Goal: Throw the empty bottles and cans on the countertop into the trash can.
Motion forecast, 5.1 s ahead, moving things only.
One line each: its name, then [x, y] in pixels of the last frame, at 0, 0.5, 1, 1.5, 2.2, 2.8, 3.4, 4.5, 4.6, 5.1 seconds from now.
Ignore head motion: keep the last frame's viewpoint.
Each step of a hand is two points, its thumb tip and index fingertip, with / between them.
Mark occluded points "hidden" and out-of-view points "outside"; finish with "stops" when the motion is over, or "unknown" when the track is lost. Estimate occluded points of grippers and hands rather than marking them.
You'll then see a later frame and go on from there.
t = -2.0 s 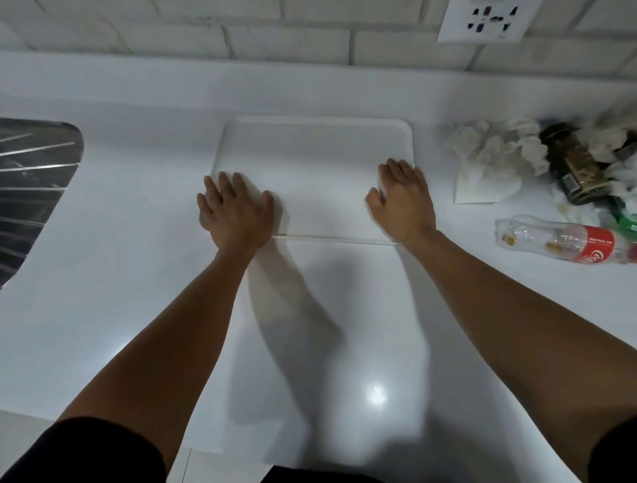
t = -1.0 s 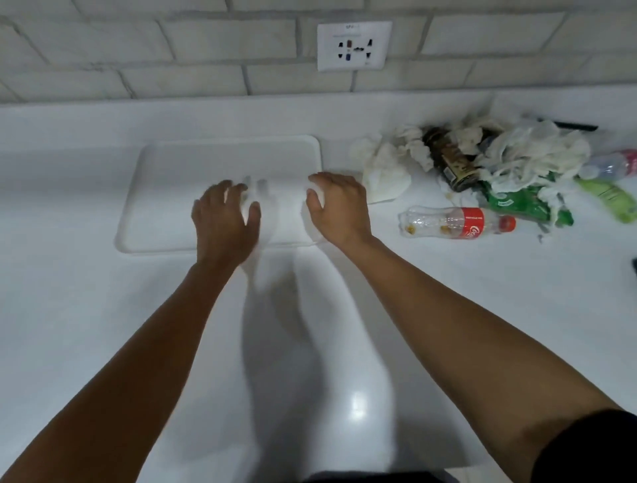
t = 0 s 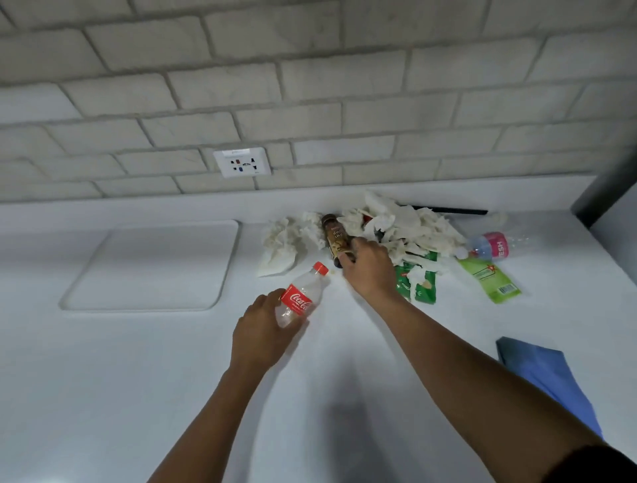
clear Coca-Cola bottle with red cap: [300, 297] [269, 313] [312, 332] outside outside outside hidden hidden hidden hidden
small brown coffee bottle: [337, 240] [335, 232] [372, 296] outside outside outside outside stops
left hand: [308, 318]/[287, 292] [281, 335]/[258, 309] [321, 361]/[303, 325] outside outside outside outside [365, 378]/[357, 346] [339, 349]/[334, 325] [328, 306]/[328, 301]
right hand: [342, 255]/[355, 251] [329, 248]/[341, 244] [347, 337]/[379, 312] outside outside outside outside [391, 385]/[400, 346] [375, 359]/[381, 327] [406, 299]/[401, 285]

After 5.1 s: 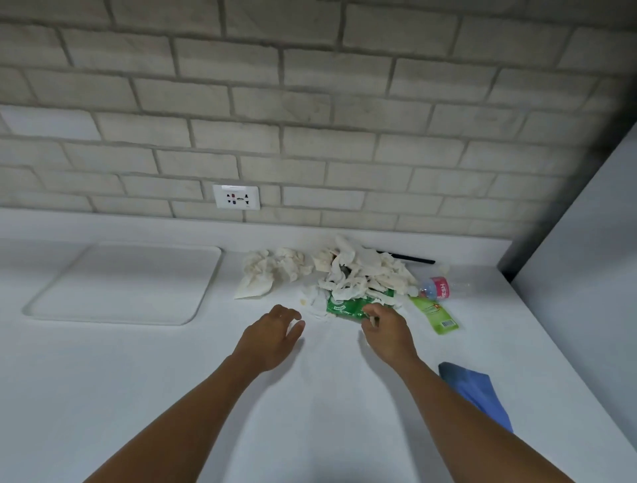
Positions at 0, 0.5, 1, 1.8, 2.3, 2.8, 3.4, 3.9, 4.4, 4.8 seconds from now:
water bottle with pink and blue label: [436, 289] [445, 286] [453, 286] [386, 259] [316, 267] [252, 294] [355, 304] outside outside outside
small white bottle cap: hidden hidden hidden hidden hidden hidden [396, 303] outside outside outside
left hand: [300, 321]/[300, 319] [350, 283]/[349, 269] [358, 279]/[357, 252] [392, 275]/[386, 258] [326, 277]/[314, 261] [265, 304]/[249, 287] [368, 322]/[357, 295] outside outside outside
right hand: [365, 321]/[362, 310] [417, 301]/[411, 276] [418, 279]/[418, 266] [385, 233]/[384, 223] [350, 290]/[350, 275] [317, 276]/[311, 270] [384, 301]/[382, 289] outside outside outside

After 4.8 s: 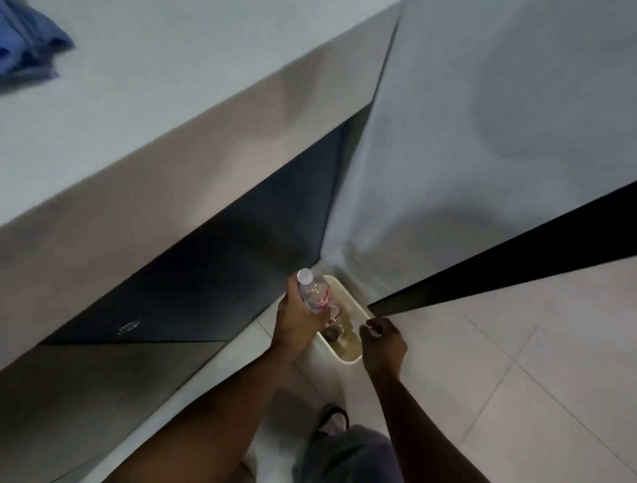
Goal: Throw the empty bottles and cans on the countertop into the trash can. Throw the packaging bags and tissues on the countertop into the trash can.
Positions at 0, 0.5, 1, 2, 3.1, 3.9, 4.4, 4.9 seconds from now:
water bottle with pink and blue label: [317, 297] [324, 322] stops
left hand: [340, 309]/[308, 277] [337, 349]/[312, 311] [402, 131]/[410, 155] unknown
right hand: [364, 329]/[367, 324] [351, 347]/[359, 342] [420, 148]/[401, 142] unknown

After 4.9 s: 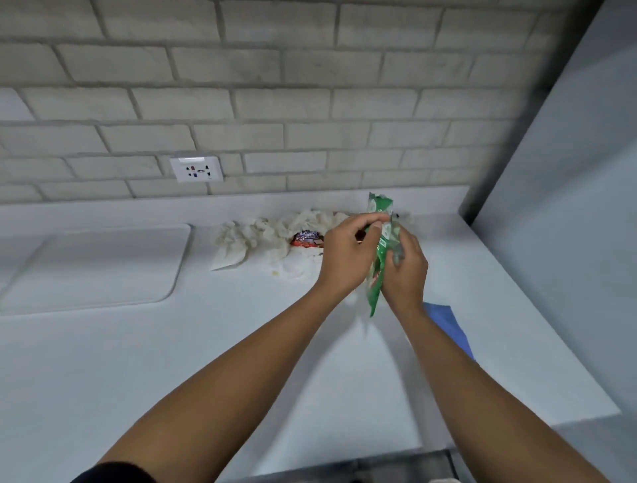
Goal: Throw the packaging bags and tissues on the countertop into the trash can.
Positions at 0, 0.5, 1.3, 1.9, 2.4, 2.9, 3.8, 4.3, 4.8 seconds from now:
dark green snack bag: [379, 251] [523, 374] outside outside outside outside outside hidden hidden
light green sachet: [397, 242] [541, 402] outside hidden hidden hidden hidden hidden hidden
left hand: [375, 224]/[386, 217] [545, 405]/[543, 384] outside outside outside outside [605, 457]/[581, 468] [359, 304]/[356, 297] [277, 281]/[276, 272]
right hand: [389, 247]/[388, 225] [531, 403]/[537, 377] outside outside outside outside [608, 471]/[593, 466] [377, 313]/[370, 297] [323, 272]/[321, 263]

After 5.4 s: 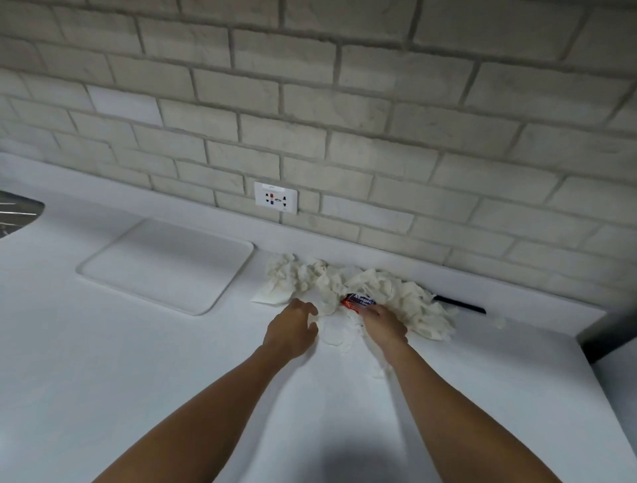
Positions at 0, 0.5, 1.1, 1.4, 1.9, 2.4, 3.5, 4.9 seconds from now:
red and blue snack wrapper: [358, 303] [369, 314] [379, 301] [387, 301] [389, 307] [388, 292] hidden outside
black straw: [459, 304] [459, 304] [459, 304] [459, 303] [468, 327] [438, 266] outside outside
left hand: [313, 322]/[316, 311] [354, 321]/[362, 299] [371, 302]/[361, 307] [377, 302]/[369, 306] [379, 308]/[373, 309] [379, 295]/[371, 300] outside outside
right hand: [361, 308]/[363, 309] [382, 305]/[382, 294] [433, 309]/[428, 293] [431, 315]/[433, 299] [450, 315]/[453, 311] [436, 268]/[441, 276] outside outside

